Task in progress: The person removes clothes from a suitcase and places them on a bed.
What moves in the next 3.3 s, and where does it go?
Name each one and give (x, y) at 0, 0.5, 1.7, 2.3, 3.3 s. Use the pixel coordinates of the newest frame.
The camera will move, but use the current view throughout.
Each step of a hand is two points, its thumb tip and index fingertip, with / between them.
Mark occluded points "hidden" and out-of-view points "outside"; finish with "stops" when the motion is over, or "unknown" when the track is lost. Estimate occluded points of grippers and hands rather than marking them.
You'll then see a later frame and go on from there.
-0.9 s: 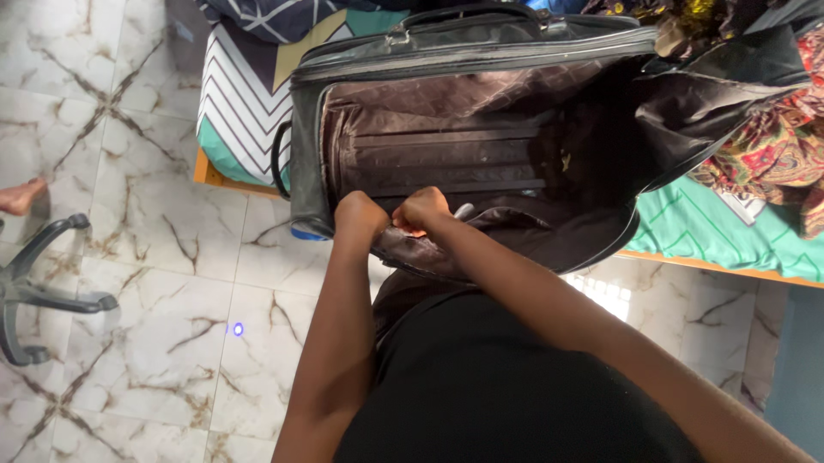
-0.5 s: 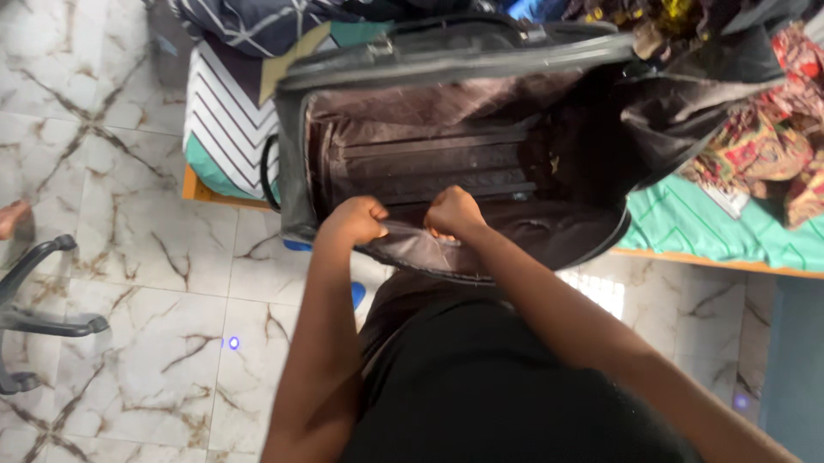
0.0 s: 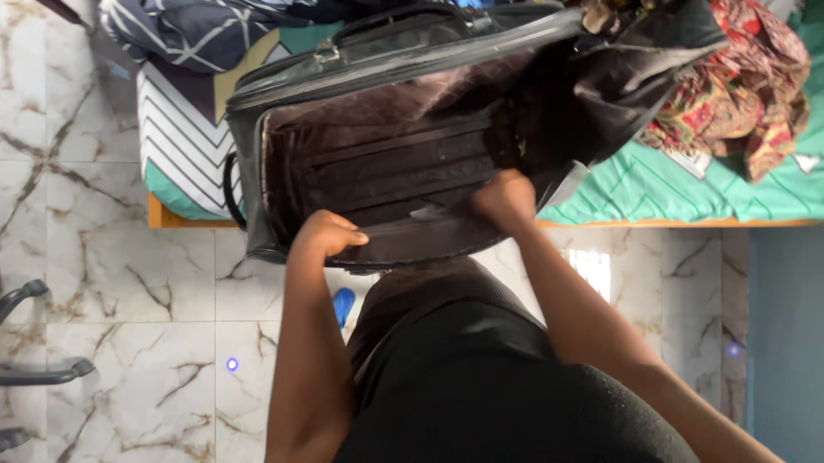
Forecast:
black suitcase with brown lining: (412, 144) (410, 149) (392, 164) (401, 157) (434, 134)
left hand: (363, 243)/(356, 237) (421, 271)/(421, 265) (374, 230)/(365, 208) (372, 240)/(342, 218) (353, 217)/(336, 225)
right hand: (484, 193)/(490, 194) (519, 234)/(519, 230) (478, 175)/(483, 169) (449, 244)/(450, 240) (472, 215)/(488, 214)

